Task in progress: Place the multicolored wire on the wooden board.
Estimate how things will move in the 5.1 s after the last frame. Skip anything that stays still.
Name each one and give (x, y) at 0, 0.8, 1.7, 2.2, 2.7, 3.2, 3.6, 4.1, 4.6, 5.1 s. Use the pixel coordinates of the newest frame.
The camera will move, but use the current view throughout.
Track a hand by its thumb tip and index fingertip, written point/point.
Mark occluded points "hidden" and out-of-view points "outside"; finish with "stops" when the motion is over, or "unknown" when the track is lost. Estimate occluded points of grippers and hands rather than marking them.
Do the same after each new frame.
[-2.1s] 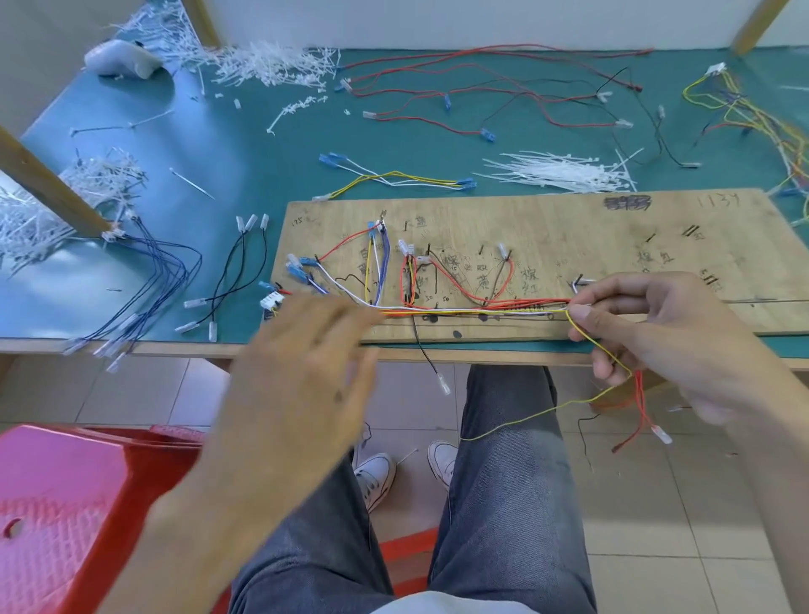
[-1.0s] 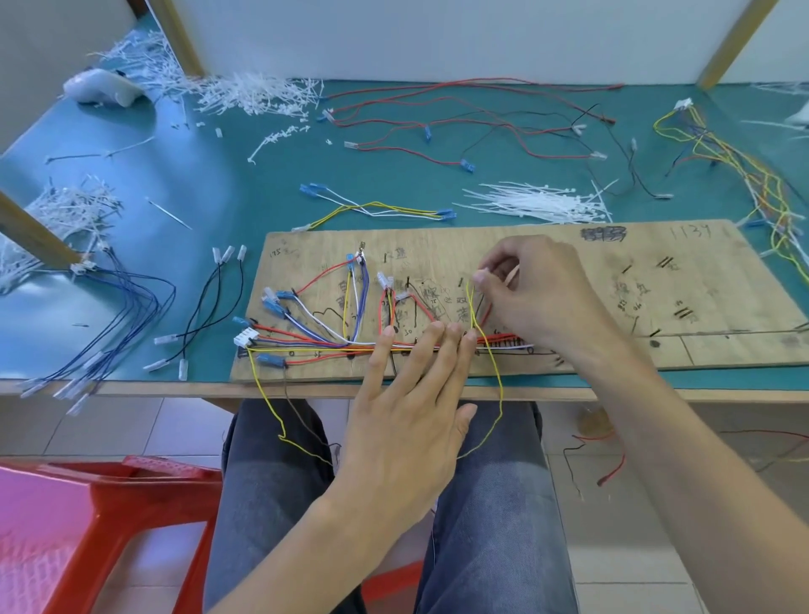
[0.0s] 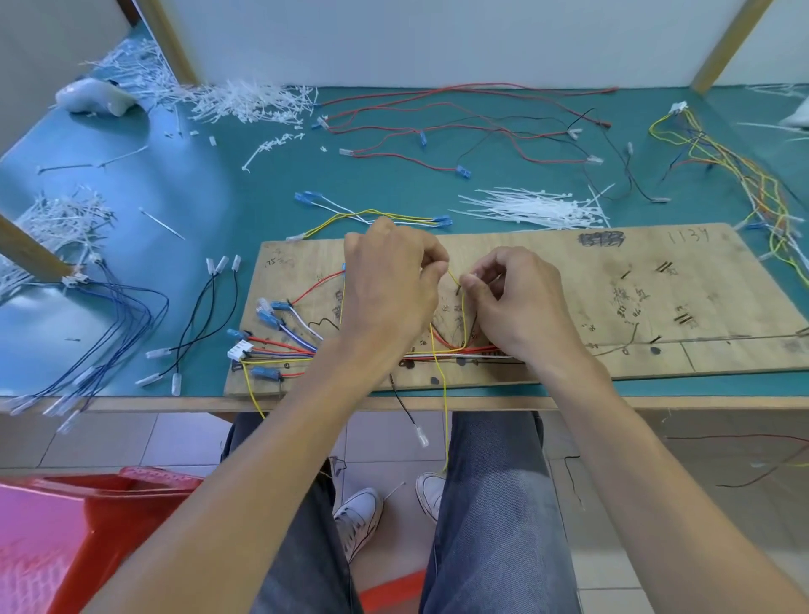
left hand: (444, 256)/(446, 261) (444, 303)/(452, 299) (462, 353)/(451, 350) (467, 350)/(447, 357) (442, 378)/(464, 351) (446, 391)/(461, 345) (446, 395)/(460, 338) (445, 397)/(460, 336) (447, 394)/(468, 324) (441, 409)/(462, 332)
right hand: (466, 276)/(471, 281) (454, 297)/(439, 300) (474, 344)/(462, 338) (483, 364)/(478, 355) (499, 389)/(486, 368) (571, 326)/(561, 325) (573, 350)/(556, 335) (564, 398)/(574, 378) (525, 389)/(536, 350) (592, 456)/(540, 350)

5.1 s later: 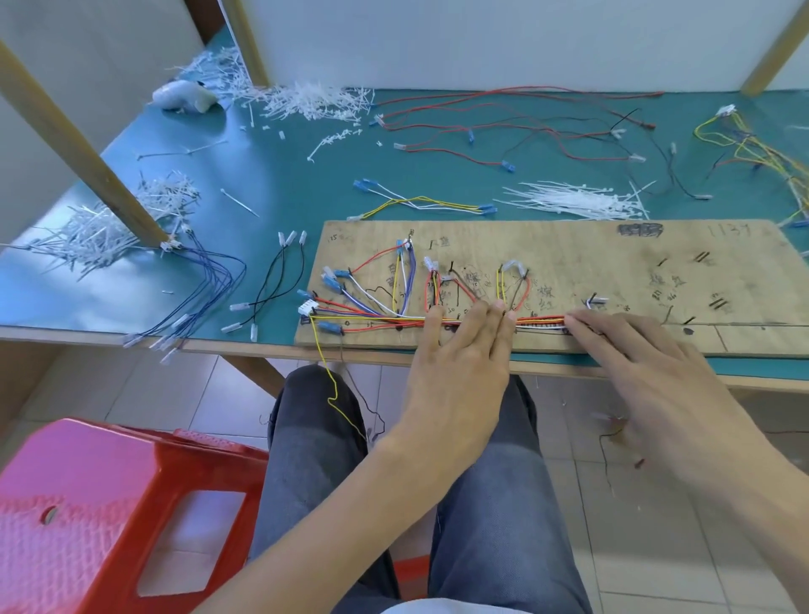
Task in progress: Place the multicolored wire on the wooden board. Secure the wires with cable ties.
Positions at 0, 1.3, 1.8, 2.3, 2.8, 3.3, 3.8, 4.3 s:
white cable tie: hidden hidden (566, 218) (599, 179) (400, 265) (354, 305) (385, 397) (408, 478)
left hand: (481, 370)/(504, 301) (437, 351)/(448, 330) (454, 325)/(459, 317) (479, 273)/(483, 265) (392, 285)/(392, 310) (329, 293)/(343, 317) (329, 365)/(332, 386) (339, 351)/(329, 375)
right hand: (620, 425)/(575, 323) (606, 217)/(596, 213) (589, 219)/(595, 220) (600, 174)/(598, 177) (407, 254)/(398, 256) (379, 241)/(368, 271) (364, 333)/(365, 359) (350, 412)/(365, 446)

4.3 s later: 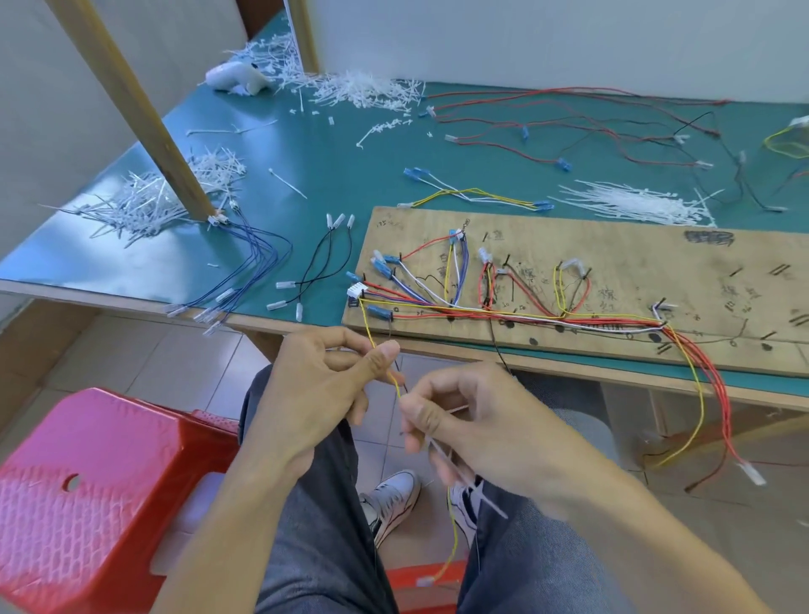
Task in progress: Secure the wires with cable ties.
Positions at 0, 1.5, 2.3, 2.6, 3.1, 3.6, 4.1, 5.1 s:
multicolored wire harness: (499, 315) (492, 321) (478, 320) (476, 320) (478, 319) (475, 317) (480, 317) (483, 314)
white cable tie: (465, 475) (465, 252) (454, 265) (452, 265) (447, 281) stops
left hand: (393, 336)/(378, 360) (462, 369)/(460, 319) (461, 369)/(459, 319) (462, 369)/(458, 323) (458, 358)/(456, 325) (450, 320)/(456, 320) (451, 323)/(453, 330) (454, 291)/(406, 275)
right hand: (405, 399)/(418, 437) (471, 214)/(466, 210) (451, 252)/(451, 235) (451, 266)/(459, 228) (448, 281)/(442, 265) (454, 285)/(454, 262) (451, 292)/(456, 279) (455, 294)/(452, 283)

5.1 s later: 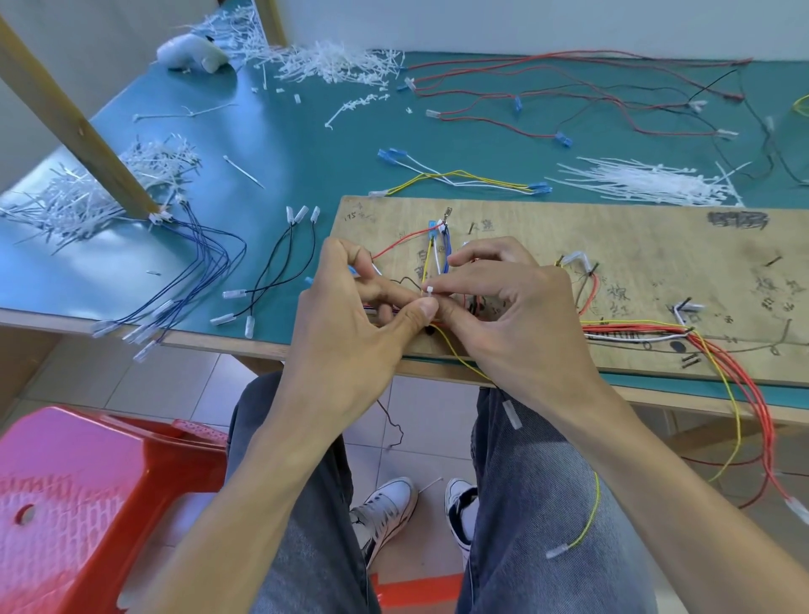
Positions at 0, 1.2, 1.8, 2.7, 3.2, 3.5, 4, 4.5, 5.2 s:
multicolored wire harness: (468, 325) (468, 325) (468, 325) (468, 325) (468, 325) (489, 325) (515, 326) (522, 327) (510, 326)
white cable tie: (427, 291) (423, 285) (419, 283) (422, 289) (424, 264) hidden hidden hidden hidden
white cable tie: hidden hidden hidden hidden hidden hidden hidden (604, 195) (552, 158)
left hand: (432, 298)/(370, 282) (419, 265)/(428, 273) (410, 244)/(413, 251) (428, 269)/(424, 274) (445, 289)/(452, 251) (457, 320)/(455, 304) (464, 334)/(452, 328) (450, 343)/(456, 325) (463, 327)/(462, 315)
right hand: (435, 300)/(430, 288) (419, 310)/(422, 305) (420, 319)/(422, 316) (418, 317)/(416, 313) (480, 355)/(463, 314) (514, 363)/(509, 344) (578, 265)/(580, 261) (607, 202)/(613, 195) (588, 167)/(592, 169)

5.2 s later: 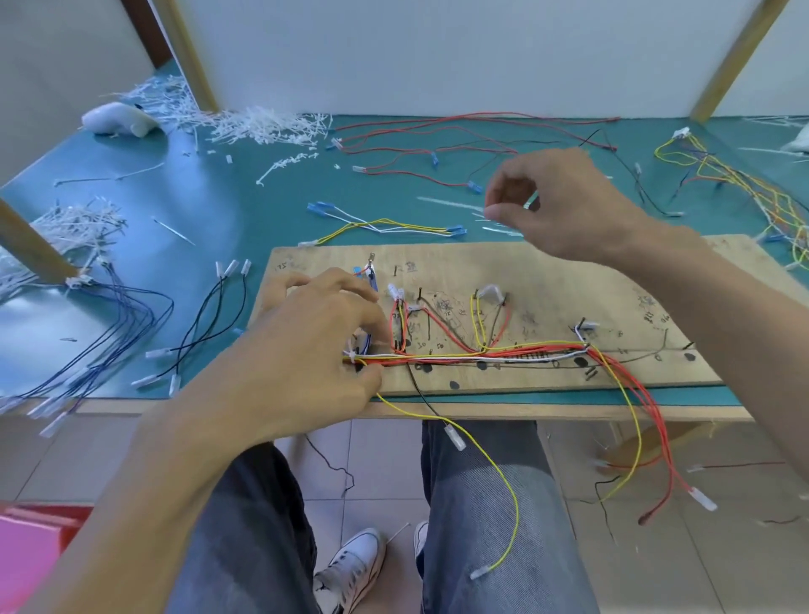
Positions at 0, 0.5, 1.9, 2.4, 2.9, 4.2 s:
multicolored wire harness: (430, 358) (411, 362) (417, 360) stops
white cable tie: (458, 205) (407, 298) (436, 331) (433, 334) (430, 340) (408, 322)
left hand: (387, 363)/(388, 352) (389, 300)/(382, 312) (390, 336)/(386, 336) (390, 338)/(382, 340) (378, 339)/(372, 338) (401, 322)/(400, 325)
right hand: (489, 211)/(492, 213) (438, 277)/(435, 271) (476, 305)/(472, 290) (473, 309)/(466, 299) (453, 317)/(446, 309) (407, 323)/(415, 310)

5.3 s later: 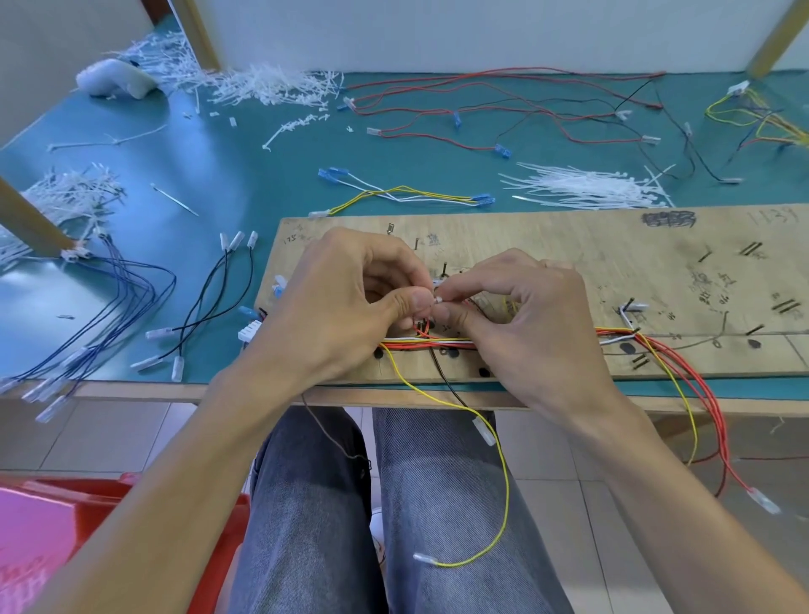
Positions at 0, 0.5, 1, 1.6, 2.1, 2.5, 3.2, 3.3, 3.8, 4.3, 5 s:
white cable tie: (434, 304) (433, 307) (438, 305) (434, 299) (426, 283) (450, 300) (430, 309) (429, 309) (451, 296) stops
white cable tie: hidden hidden hidden hidden hidden hidden hidden hidden (547, 202) (540, 203) (496, 229)
left hand: (421, 298)/(423, 297) (429, 300)/(424, 292) (433, 301)/(440, 308) (430, 314)/(434, 309) (424, 320)/(431, 315) (427, 318)/(439, 313) (426, 317)/(417, 314) (422, 313)/(424, 314) (422, 321)/(433, 320) (416, 294)/(434, 294) (487, 238)/(476, 239)
right hand: (430, 309)/(436, 294) (448, 298)/(430, 294) (440, 292)/(452, 299) (449, 272)/(451, 288) (437, 262)/(438, 277) (468, 171)/(469, 208) (422, 298)/(431, 322) (424, 305)/(430, 324) (574, 192)/(583, 198) (548, 207)/(553, 206) (523, 209)/(512, 222)

